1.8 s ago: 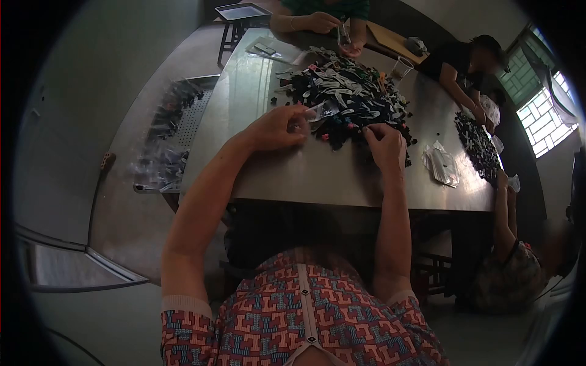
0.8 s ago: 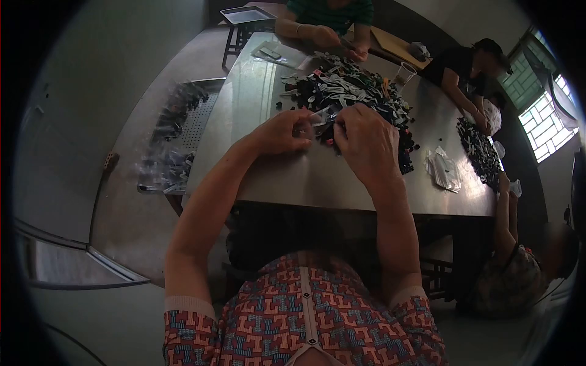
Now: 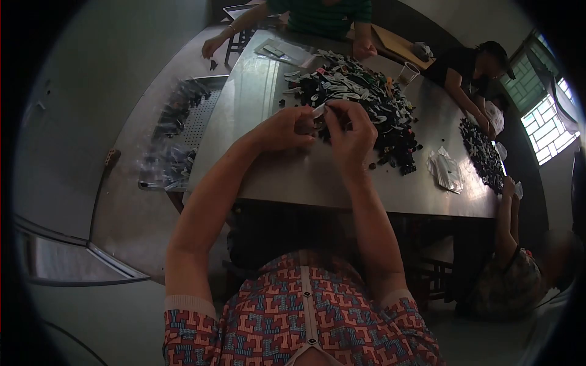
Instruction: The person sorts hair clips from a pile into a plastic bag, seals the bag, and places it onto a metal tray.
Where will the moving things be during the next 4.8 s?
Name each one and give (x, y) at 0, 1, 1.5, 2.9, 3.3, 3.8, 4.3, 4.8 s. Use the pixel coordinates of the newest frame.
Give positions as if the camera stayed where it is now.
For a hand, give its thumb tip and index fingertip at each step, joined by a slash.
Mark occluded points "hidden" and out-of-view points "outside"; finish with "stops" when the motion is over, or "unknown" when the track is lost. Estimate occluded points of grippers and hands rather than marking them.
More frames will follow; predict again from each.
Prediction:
small clear plastic bag: (320, 117) (323, 113) (251, 71) (184, 158) hidden hidden hidden hidden
left hand: (310, 141)/(317, 121) (308, 107)/(312, 106) (231, 69)/(234, 67) (181, 157)/(169, 150) (162, 113)/(151, 101) (273, 163)/(275, 149) (271, 163)/(275, 153) (270, 163)/(274, 154)
right hand: (330, 109)/(333, 105) (325, 122)/(322, 118) (345, 135)/(340, 127) (335, 173)/(332, 167) (340, 176)/(337, 170) (443, 166)/(449, 160) (446, 173)/(448, 171) (449, 171)/(450, 175)

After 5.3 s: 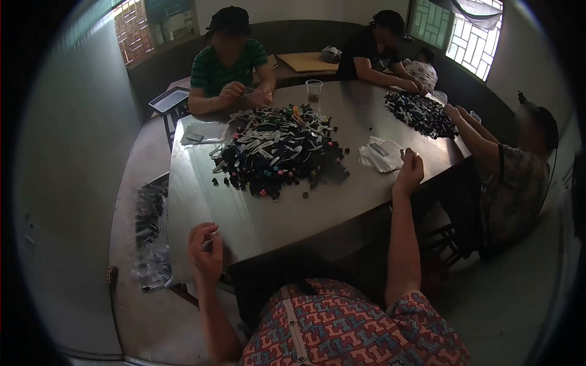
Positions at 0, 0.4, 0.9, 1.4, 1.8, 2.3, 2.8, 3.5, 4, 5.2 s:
small clear plastic bag: (399, 156) (395, 154) (293, 173) (260, 209) (254, 215) (260, 219) (267, 221) (262, 226) (251, 235) (248, 217)
left hand: (216, 236)/(215, 229) (214, 234)/(214, 228) (241, 218)/(247, 218) (232, 215)/(239, 206) (234, 216)/(240, 205) (256, 225)/(252, 217) (256, 221)/(255, 221) (259, 232)/(257, 224) (255, 246)/(250, 212) (256, 234)/(245, 198)
right hand: (408, 151)/(406, 150) (409, 151)/(406, 152) (300, 176)/(302, 174) (264, 209)/(268, 185) (262, 206)/(259, 205) (265, 218)/(266, 214) (270, 220)/(267, 209) (269, 221)/(270, 218) (264, 241)/(262, 235) (274, 198)/(274, 189)

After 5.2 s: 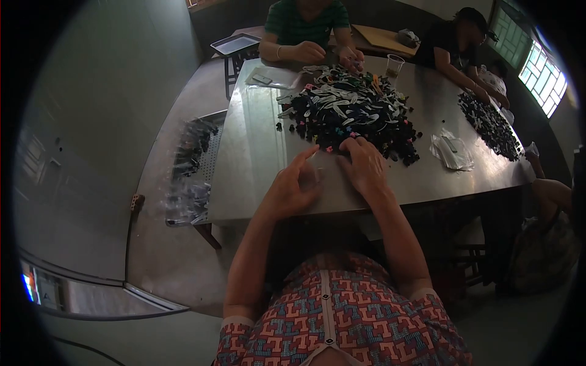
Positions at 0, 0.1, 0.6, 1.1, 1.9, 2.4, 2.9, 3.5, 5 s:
small dark claw clip: (346, 154) (346, 154) (348, 158) (342, 169) hidden hidden hidden hidden hidden
white snap hair clip: hidden hidden hidden hidden hidden hidden (353, 147) (359, 148) (348, 169)
right hand: (342, 158)/(345, 149) (344, 157)/(346, 148) (353, 159)/(351, 151) (353, 175)/(348, 165) (354, 142)/(353, 134) (370, 149)/(369, 143) (359, 149)/(358, 143) (365, 147)/(364, 144) (328, 167)/(322, 155)

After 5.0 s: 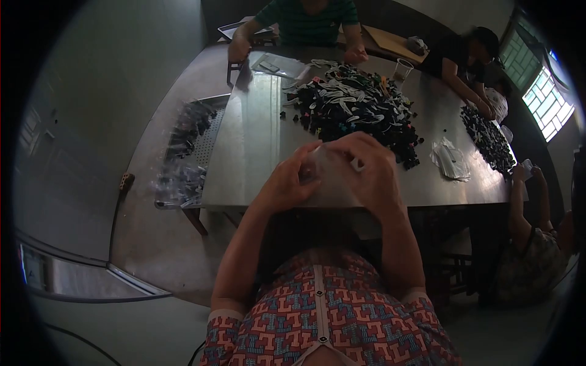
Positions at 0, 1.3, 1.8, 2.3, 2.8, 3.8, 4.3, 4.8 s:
white snap hair clip: hidden hidden hidden (365, 124) (344, 150) (316, 163) (312, 173) (310, 175)
left hand: (318, 183)/(316, 142) (321, 182)/(318, 143) (320, 183)/(317, 143) (317, 182)/(316, 145) (319, 183)/(318, 144) (317, 177)/(312, 140) (306, 165)/(310, 148) (302, 159)/(302, 151)
right hand: (335, 161)/(330, 148) (376, 135)/(374, 130) (369, 128)/(368, 124) (369, 127)/(369, 121) (352, 151)/(350, 144) (328, 169)/(323, 155) (327, 164)/(325, 160) (318, 173)/(315, 165)

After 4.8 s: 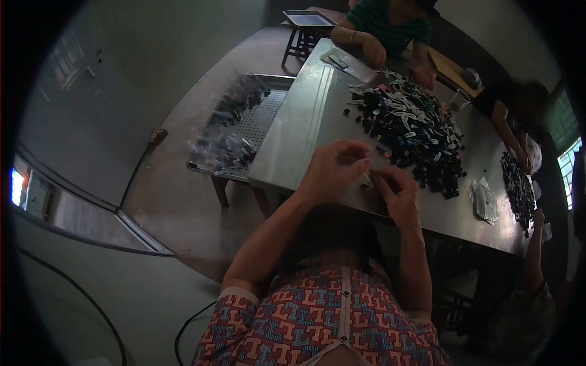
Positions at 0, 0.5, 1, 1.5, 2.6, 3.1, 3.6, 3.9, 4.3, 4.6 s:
small clear plastic bag: (369, 170) (315, 128) (304, 126) (226, 117) hidden hidden hidden hidden hidden hidden
small clear plastic bag: hidden hidden hidden hidden hidden hidden hidden (485, 201) (495, 198) (484, 177)
small dark claw clip: (364, 186) (312, 149) (304, 141) (231, 132) hidden hidden hidden hidden hidden hidden
small pink claw clip: hidden (322, 138) (311, 128) hidden hidden hidden hidden hidden hidden hidden
white snap hair clip: (367, 178) (311, 142) (301, 135) (227, 127) hidden hidden hidden hidden hidden hidden
left hand: (366, 161)/(367, 153) (302, 119)/(304, 114) (292, 109)/(293, 105) (217, 108)/(218, 106) (222, 137)/(209, 128) (344, 144)/(349, 130) (350, 163)/(352, 155) (351, 164)/(353, 156) (351, 165)/(354, 158) (358, 162)/(357, 158)
right hand: (374, 179)/(372, 170) (377, 178)/(371, 172) (372, 181)/(367, 177) (371, 183)/(366, 178) (369, 183)/(365, 179) (450, 178)/(450, 169) (485, 202)/(488, 200) (491, 197)/(490, 202) (504, 196)/(500, 195) (483, 178)/(484, 177)

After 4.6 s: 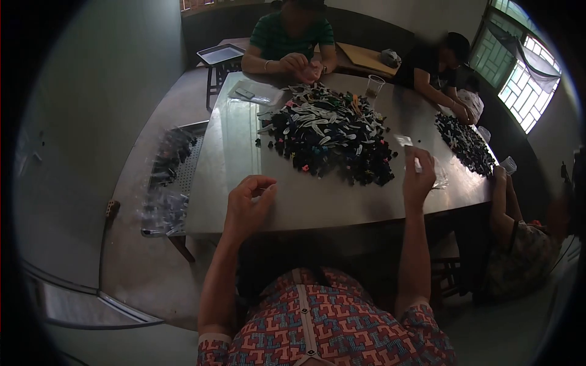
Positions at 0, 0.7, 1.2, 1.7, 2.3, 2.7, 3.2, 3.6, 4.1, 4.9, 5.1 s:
small clear plastic bag: (409, 151) (307, 191) (298, 196) (305, 196) (321, 209) (322, 208) (325, 195) (320, 196) (318, 201) (311, 192) (313, 194)
left hand: (271, 188)/(272, 184) (276, 182)/(287, 178) (277, 184)/(287, 180) (289, 198)/(295, 191) (316, 217)/(324, 209) (312, 224)/(328, 213) (317, 219)/(332, 199) (317, 212)/(329, 184) (320, 220)/(329, 192) (309, 225)/(318, 179) (312, 226)/(321, 177)
right hand: (408, 152)/(408, 151) (312, 198)/(318, 176) (307, 189)/(302, 183) (316, 193)/(314, 190) (323, 204)/(325, 201) (324, 204)/(326, 201) (320, 195)/(316, 181) (324, 193)/(317, 177) (317, 197)/(320, 189) (315, 217)/(315, 209) (315, 218)/(312, 209)

